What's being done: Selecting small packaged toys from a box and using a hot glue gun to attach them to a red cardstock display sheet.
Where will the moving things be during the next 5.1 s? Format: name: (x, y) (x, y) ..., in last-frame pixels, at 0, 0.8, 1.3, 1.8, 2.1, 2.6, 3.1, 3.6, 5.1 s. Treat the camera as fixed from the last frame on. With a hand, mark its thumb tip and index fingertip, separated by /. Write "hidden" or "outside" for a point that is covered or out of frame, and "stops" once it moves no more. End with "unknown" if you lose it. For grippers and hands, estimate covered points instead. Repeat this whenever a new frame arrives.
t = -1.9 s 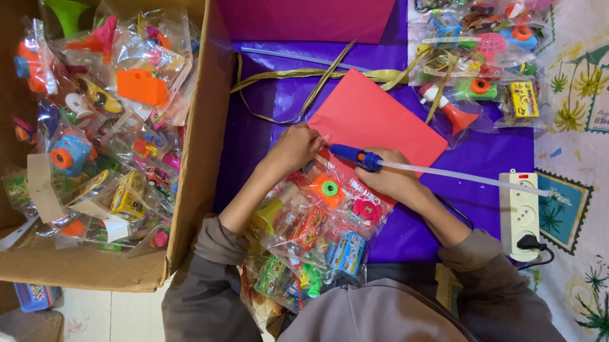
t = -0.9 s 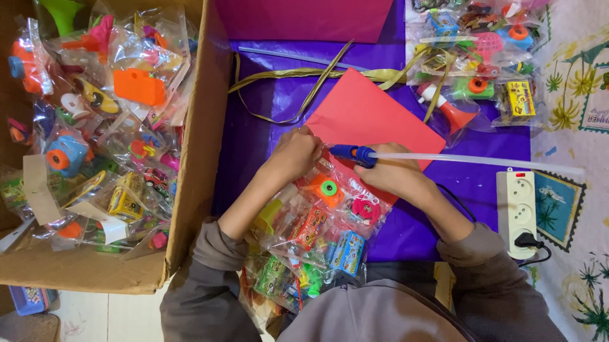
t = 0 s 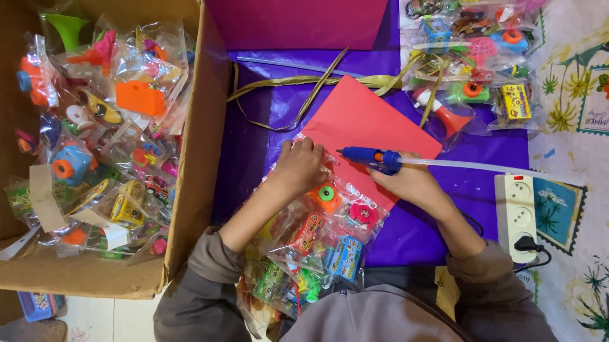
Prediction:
blue hot glue gun: (375, 158) (377, 161) (382, 161) (378, 171) (367, 167) (361, 164) (359, 166) (359, 165) (381, 163)
left hand: (324, 176)/(317, 151) (330, 165)/(319, 153) (325, 150)/(324, 149) (316, 155)/(316, 149) (320, 158)/(319, 151) (324, 152)/(320, 152) (327, 152)/(321, 153) (329, 154)/(324, 155) (323, 162)/(325, 152)
right hand: (368, 175)/(376, 168) (371, 177)/(376, 166) (375, 179)/(379, 167) (371, 187)/(375, 179) (361, 183)/(366, 169) (357, 179)/(362, 172) (357, 180)/(365, 177) (358, 179)/(365, 175) (376, 178)/(387, 178)

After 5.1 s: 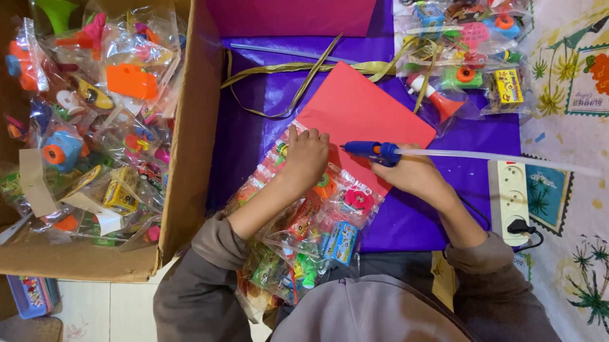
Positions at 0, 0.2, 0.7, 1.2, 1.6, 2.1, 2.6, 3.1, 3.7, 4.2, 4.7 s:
blue hot glue gun: (375, 151) (376, 148) (381, 150) (373, 155) (361, 154) (362, 155) (362, 155) (360, 155) (366, 158) (371, 161) (387, 166)
right hand: (370, 167)/(381, 166) (368, 162)/(378, 164) (373, 165)/(379, 163) (367, 171)/(369, 161) (357, 168)/(362, 163) (360, 168)/(369, 169) (362, 167)/(370, 170) (363, 169)/(369, 170) (368, 173)/(375, 172) (389, 178)/(377, 156) (410, 180)/(397, 156)

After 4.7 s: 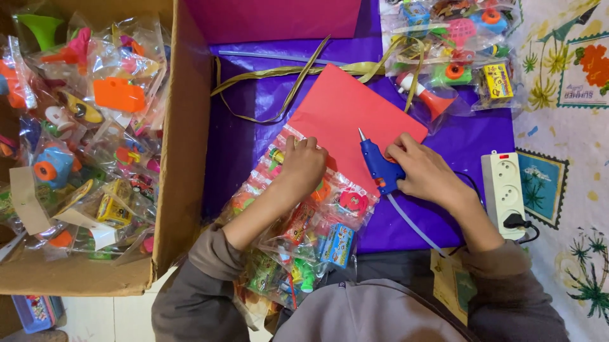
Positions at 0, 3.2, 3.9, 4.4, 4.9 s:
left hand: (319, 163)/(320, 155) (316, 159)/(308, 145) (318, 160)/(309, 144) (306, 155)/(299, 143) (302, 160)/(300, 141)
right hand: (405, 180)/(391, 158) (426, 202)/(406, 189) (401, 171)/(390, 150) (343, 174)/(325, 156) (404, 189)/(395, 154)

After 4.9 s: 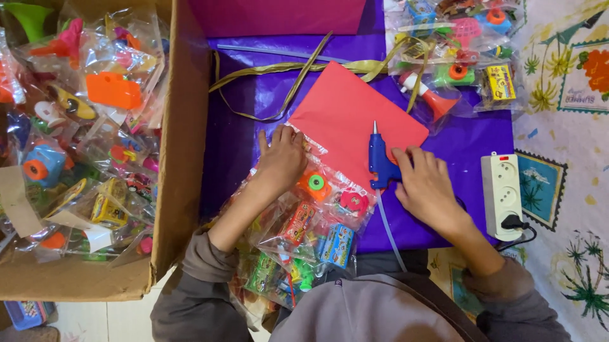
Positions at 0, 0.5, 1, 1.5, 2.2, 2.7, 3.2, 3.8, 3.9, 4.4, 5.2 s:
blue hot glue gun: (381, 161) (412, 152) (420, 152) (388, 157) (398, 163) stops
left hand: (301, 156)/(299, 137) (300, 158)/(299, 137) (301, 158)/(299, 137) (303, 158)/(300, 137) (306, 150)/(303, 140) (310, 139)/(304, 142) (308, 139)/(300, 142) (284, 140)/(280, 137) (279, 146)/(276, 140) (262, 172)/(262, 162) (208, 197)/(212, 180)
right hand: (403, 188)/(396, 151) (402, 189)/(397, 154) (413, 175)/(401, 151) (401, 178)/(393, 151) (433, 181)/(408, 151) (350, 168)/(331, 152) (346, 162)/(327, 152) (342, 164)/(335, 161) (336, 166)/(333, 163) (320, 202)/(316, 179) (332, 175)/(329, 168)

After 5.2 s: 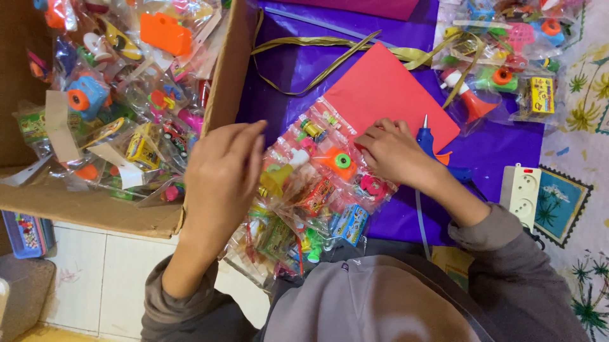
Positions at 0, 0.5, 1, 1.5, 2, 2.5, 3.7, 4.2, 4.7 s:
bagged orange toy camera: (166, 33) (166, 33) (166, 33) (166, 33) (166, 33) (166, 33) (166, 33) (137, 43) (36, 110)
bagged pink toy box: hidden hidden hidden (176, 70) (176, 70) (176, 70) (176, 70) (176, 70) (163, 81)
left hand: (258, 140)/(266, 124) (162, 166)/(165, 165) (175, 169)/(184, 189) (175, 178)/(185, 201) (170, 181)/(182, 201) (169, 180)/(176, 199) (183, 180)/(178, 199) (185, 175)/(174, 194) (183, 182)/(180, 199)
right hand: (364, 152)/(361, 145) (324, 139)/(321, 131) (207, 135)/(207, 130) (175, 150)/(140, 135) (173, 135)/(170, 126) (169, 166)/(163, 171) (103, 122)/(114, 115) (170, 58)/(162, 34) (172, 125)/(166, 122)

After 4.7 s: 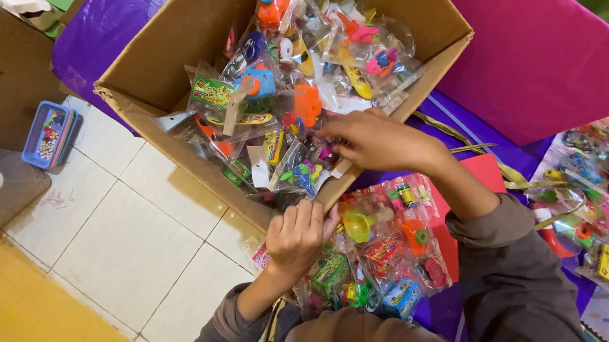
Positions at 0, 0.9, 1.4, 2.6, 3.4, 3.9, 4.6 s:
bagged yellow toy skateboard: (244, 119) (244, 119) (244, 119) (244, 119) (250, 135) (282, 127) (423, 144)
bagged pink toy box: (345, 108) (329, 122) (328, 126) hidden (376, 104) stops
bagged green toy box: (213, 92) (213, 92) (213, 92) (316, 118) (318, 131) stops
bagged blue toy camera: (257, 84) (257, 84) (257, 84) (308, 105) stops
right hand: (341, 149)/(329, 140) (361, 144)/(354, 143) (329, 160)/(336, 151) (342, 143)/(338, 148) (264, 167)/(246, 149) (297, 140)/(300, 124) (450, 147)/(476, 118)

